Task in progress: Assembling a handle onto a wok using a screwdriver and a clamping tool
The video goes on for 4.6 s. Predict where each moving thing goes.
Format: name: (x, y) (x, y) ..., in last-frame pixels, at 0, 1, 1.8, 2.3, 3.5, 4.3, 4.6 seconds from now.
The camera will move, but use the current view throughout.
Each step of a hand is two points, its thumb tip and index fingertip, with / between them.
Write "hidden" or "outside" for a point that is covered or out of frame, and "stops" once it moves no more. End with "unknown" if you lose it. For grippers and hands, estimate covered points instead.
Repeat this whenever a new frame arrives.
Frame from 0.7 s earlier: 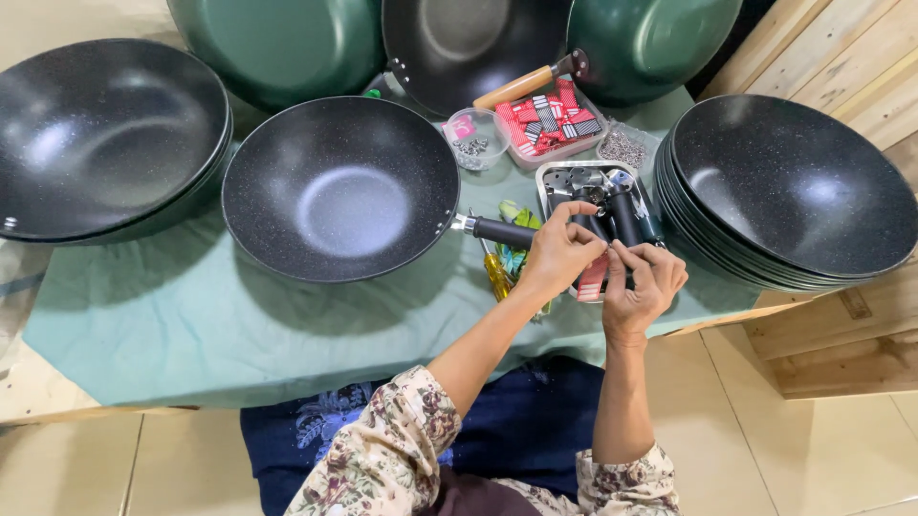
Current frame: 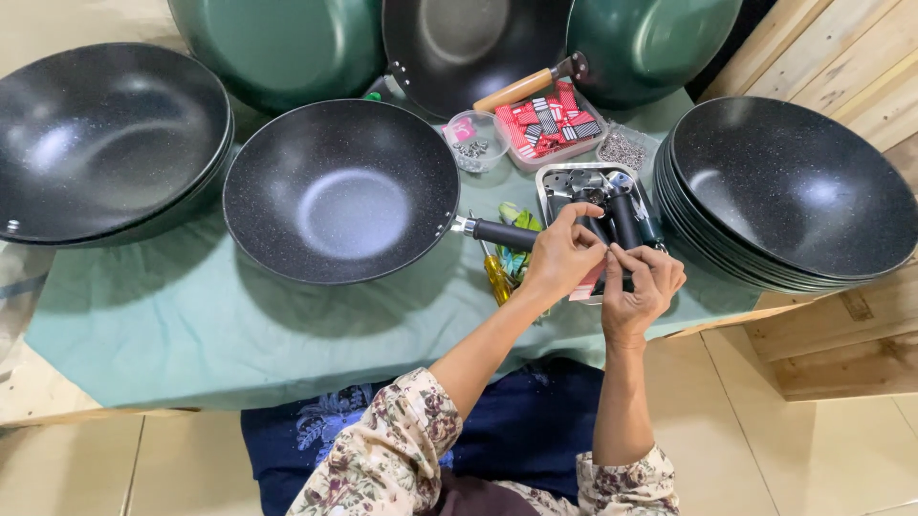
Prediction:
red hang tag with white stripes: (587, 281) (593, 300) (548, 297) (531, 299) stops
green patterned cloth: (516, 249) (516, 249) (516, 249) (510, 260) (475, 239) (473, 221) (538, 246)
left hand: (600, 251)/(601, 216) (599, 250)/(603, 219) (499, 244)/(506, 232) (496, 278)/(486, 256) (465, 232)/(477, 236) stops
right hand: (611, 248)/(614, 246) (610, 252)/(611, 252) (558, 272)/(550, 265) (515, 268)/(509, 238) (458, 235)/(457, 206) (499, 239)/(474, 220) (555, 275)/(544, 232)

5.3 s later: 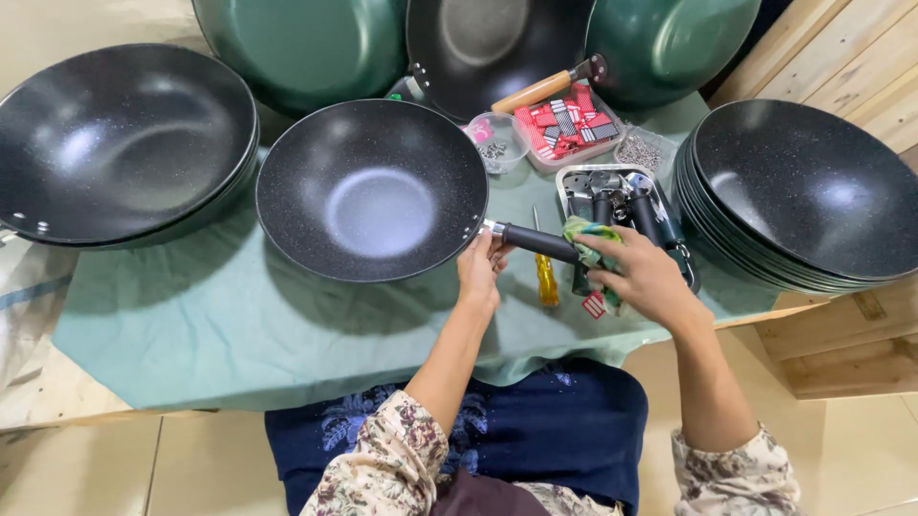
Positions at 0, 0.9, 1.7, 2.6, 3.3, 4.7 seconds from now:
speckled black wok with green underside and dark handle: (372, 191) (370, 191) (371, 190) (373, 186) (385, 190) (414, 182)
red hang tag with white stripes: (595, 304) (595, 304) (595, 304) (595, 304) (595, 304) outside
green patterned cloth: (594, 252) (557, 253) (539, 230) (513, 233) (542, 216) (311, 134)
left hand: (490, 230)/(498, 234) (486, 229)/(488, 227) (488, 228)/(486, 226) (490, 228)/(487, 224) (467, 256)/(466, 246) (319, 215)/(331, 214)
right hand: (586, 276)/(578, 240) (550, 266)/(541, 225) (538, 257)/(521, 220) (516, 252)/(502, 215) (560, 244)/(530, 219) (312, 197)/(306, 165)

